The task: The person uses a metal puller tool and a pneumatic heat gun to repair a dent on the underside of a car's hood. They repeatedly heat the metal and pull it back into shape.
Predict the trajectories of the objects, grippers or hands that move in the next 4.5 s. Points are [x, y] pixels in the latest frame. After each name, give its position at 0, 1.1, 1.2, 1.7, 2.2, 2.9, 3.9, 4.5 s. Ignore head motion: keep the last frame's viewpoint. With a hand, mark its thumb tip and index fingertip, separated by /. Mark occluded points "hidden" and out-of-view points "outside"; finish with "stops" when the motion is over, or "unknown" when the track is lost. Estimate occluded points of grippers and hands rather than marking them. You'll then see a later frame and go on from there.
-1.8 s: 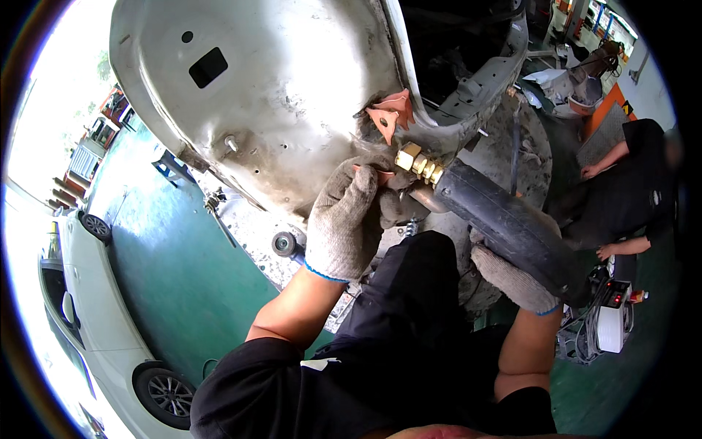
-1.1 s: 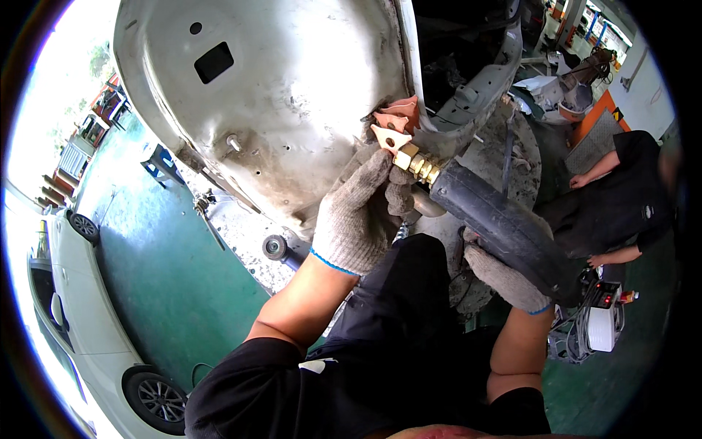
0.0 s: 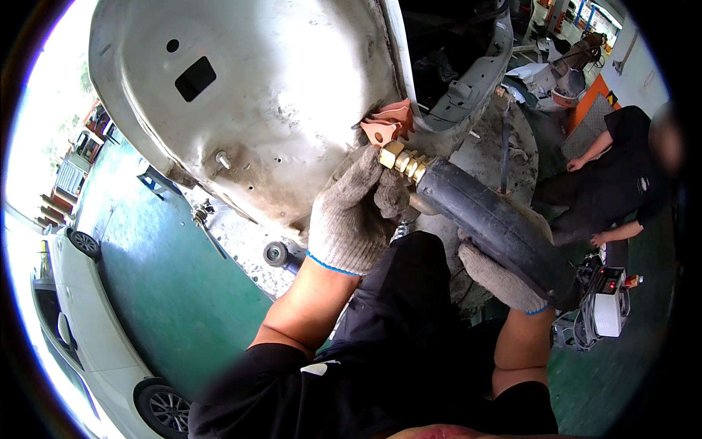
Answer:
black spot-welding gun with brass tip: [483, 215] [472, 239] [472, 239] [508, 214] [483, 149] [457, 185] [382, 262] [382, 262]
left hand: [364, 158]/[384, 144] [368, 163]/[382, 154] [367, 165]/[382, 151] [337, 201]/[337, 193] [368, 160]/[347, 83] [334, 170]/[302, 113] [209, 127]/[197, 108] [221, 127]/[209, 108]
right hand: [515, 237]/[484, 209] [481, 264]/[483, 234] [500, 255]/[487, 236] [518, 242]/[515, 208] [496, 195]/[477, 172] [474, 201]/[464, 198] [402, 258]/[398, 265] [381, 332]/[383, 328]

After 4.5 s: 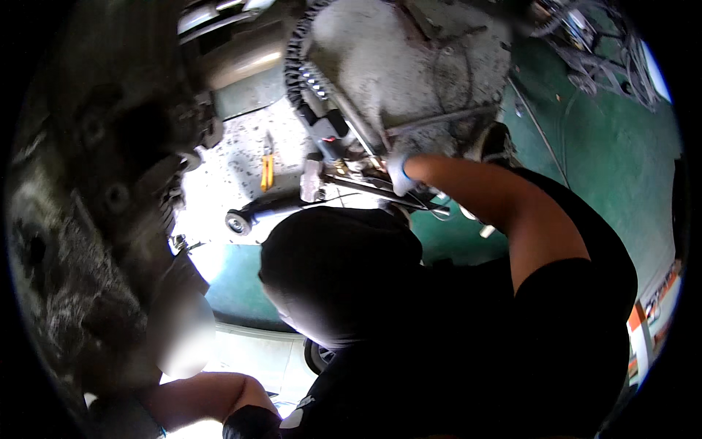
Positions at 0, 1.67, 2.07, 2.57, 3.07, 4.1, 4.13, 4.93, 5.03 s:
steel slide hammer puller: hidden outside outside outside [457, 31] [633, 203] [636, 205] hidden hidden
right hand: [401, 189]/[402, 179] outside outside [434, 8]/outside [526, 77]/[504, 44] [653, 273]/[652, 218] [656, 280]/[657, 223] unknown

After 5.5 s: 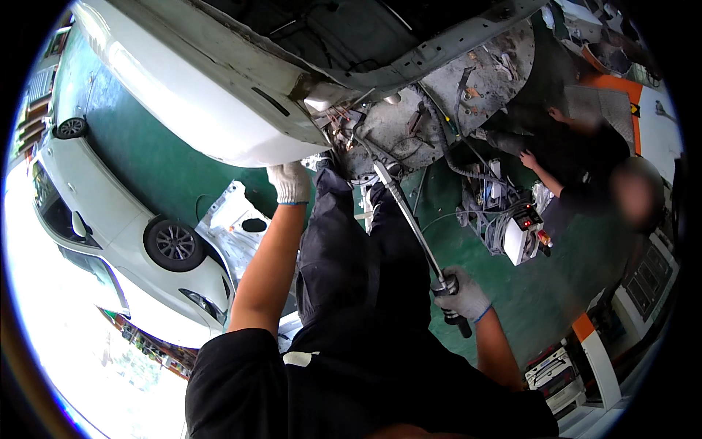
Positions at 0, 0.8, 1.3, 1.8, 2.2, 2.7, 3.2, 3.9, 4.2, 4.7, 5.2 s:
steel slide hammer puller: [419, 236] [416, 224] [419, 228] [430, 226] [408, 214] [420, 201] [412, 195] [416, 193] [424, 200] [422, 199] [416, 194]
thin L-shaped steel rod: hidden hidden [345, 110] [346, 111] [333, 119] stops
left hand: [297, 144]/[295, 139] [309, 124]/[345, 109] [308, 122]/[346, 111] [313, 114]/[351, 109] [310, 116]/[352, 112] [312, 116]/[353, 109] [311, 115]/[353, 110] [308, 117]/[353, 109] [312, 117]/[357, 108] [316, 116]/[356, 111] [319, 117]/[355, 109]
right hand: [438, 301]/[447, 275] [447, 294]/[459, 272] [454, 314]/[467, 285] [463, 301]/[475, 274] [418, 262]/[426, 232] [456, 268]/[466, 241] [423, 234]/[431, 200] [434, 239]/[442, 208] [461, 264]/[468, 238] [458, 265]/[466, 239] [432, 239]/[438, 204]

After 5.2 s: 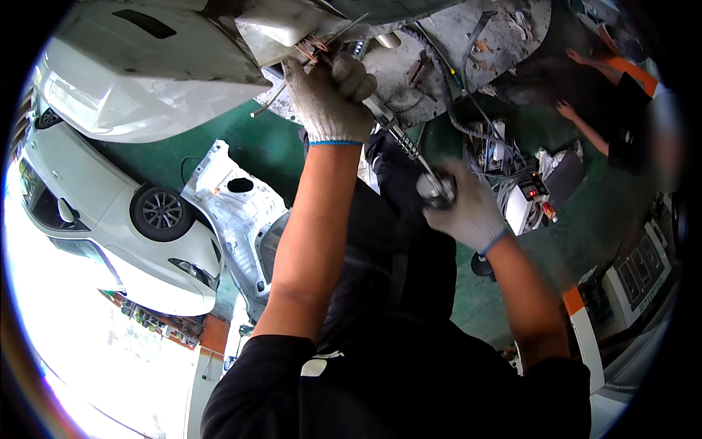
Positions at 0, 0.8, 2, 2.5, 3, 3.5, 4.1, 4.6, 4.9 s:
steel slide hammer puller: [421, 160] [427, 170] [392, 166] [401, 160] [402, 148] [405, 97] [407, 48] [393, 69] [393, 69]
thin L-shaped steel rod: [305, 61] [314, 65] [316, 51] [278, 91] [278, 104] [263, 78] [250, 67] [265, 47] [266, 49]
triangular copper pull tab: hidden [308, 72] [307, 68] [269, 106] [301, 104] [287, 91] [270, 76] hidden hidden
left hand: [290, 58]/[340, 45] [297, 59]/[336, 47] [310, 54]/[334, 50] [266, 89]/[283, 85] [285, 87]/[297, 83] [254, 57]/[264, 71] [255, 55]/[270, 40] [271, 37]/[264, 17] [273, 37]/[266, 17]
right hand: [437, 216]/[447, 173] [465, 247]/[474, 215] [430, 240]/[437, 203] [428, 239]/[437, 204] [411, 217]/[424, 191] [406, 140]/[419, 127] [400, 96]/[404, 94] [378, 69]/[372, 59] [330, 36]/[326, 26]

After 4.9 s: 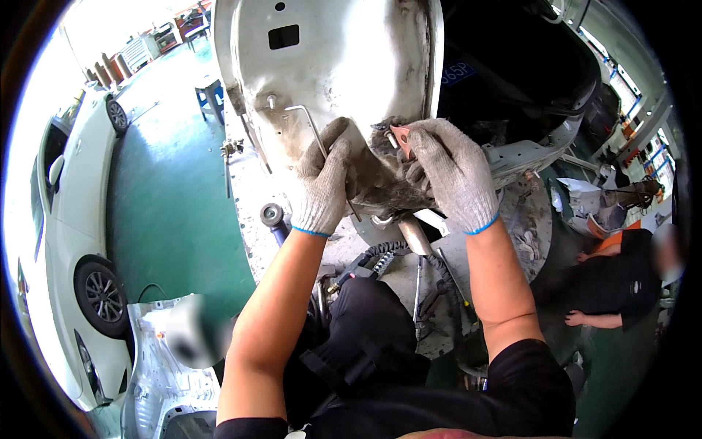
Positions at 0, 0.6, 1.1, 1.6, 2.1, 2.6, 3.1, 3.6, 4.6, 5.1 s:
thin L-shaped steel rod: [327, 158] [328, 155] [330, 151] [331, 155] [332, 155] [328, 154] [344, 266] [350, 252] [390, 275] [457, 257]
triangular copper pull tab: hidden hidden hidden hidden hidden hidden [347, 269] [357, 276] [376, 311] [373, 315]
stack of copper pull tabs: [403, 138] [404, 138] [408, 136] [410, 136] [399, 141] [422, 130] [378, 247] [373, 266] [394, 306] [391, 307]
left hand: [345, 142]/[345, 126] [346, 142]/[346, 126] [346, 138]/[347, 123] [344, 136]/[346, 122] [344, 136]/[345, 121] [343, 136]/[346, 122] [338, 229]/[368, 244] [351, 239]/[376, 248] [395, 283]/[398, 302] [392, 284]/[398, 303]
right hand: [414, 136]/[408, 135] [424, 127]/[411, 125] [433, 121]/[417, 121] [418, 141]/[412, 136] [410, 125]/[400, 136] [423, 135]/[421, 129] [377, 252]/[376, 243] [375, 279]/[385, 254] [402, 264]/[397, 261] [500, 262]/[496, 257]

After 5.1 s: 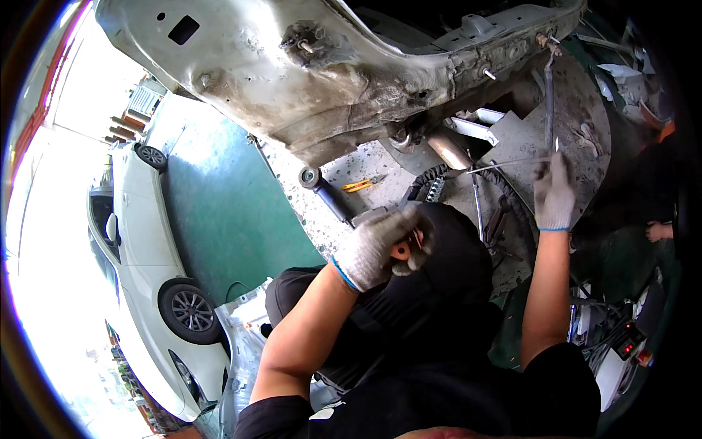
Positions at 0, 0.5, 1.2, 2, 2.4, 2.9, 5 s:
black spot-welding gun with brass tip: [408, 209] [408, 209] [408, 209] [408, 209] [408, 209] [413, 193] [493, 172]
steel slide hammer puller: [478, 209] [478, 209] [483, 226] [453, 229] [455, 216] [453, 202] hidden
triangular copper pull tab: [400, 251] [375, 208] [320, 227] [303, 227] hidden hidden [343, 213]
stack of copper pull tabs: [416, 237] [381, 197] [317, 211] [300, 220] hidden hidden hidden
left hand: [414, 209]/[430, 231] [374, 188]/[385, 180] [294, 200]/[319, 194] [288, 204]/[307, 204] [392, 196]/[395, 208] [407, 187]/[412, 201] [326, 172]/[339, 174]
right hand: [557, 160]/[552, 155] [464, 255]/[466, 255] [480, 203]/[485, 199] [445, 232]/[450, 232] [455, 225]/[461, 226] [457, 237]/[465, 234] [515, 232]/[464, 232]

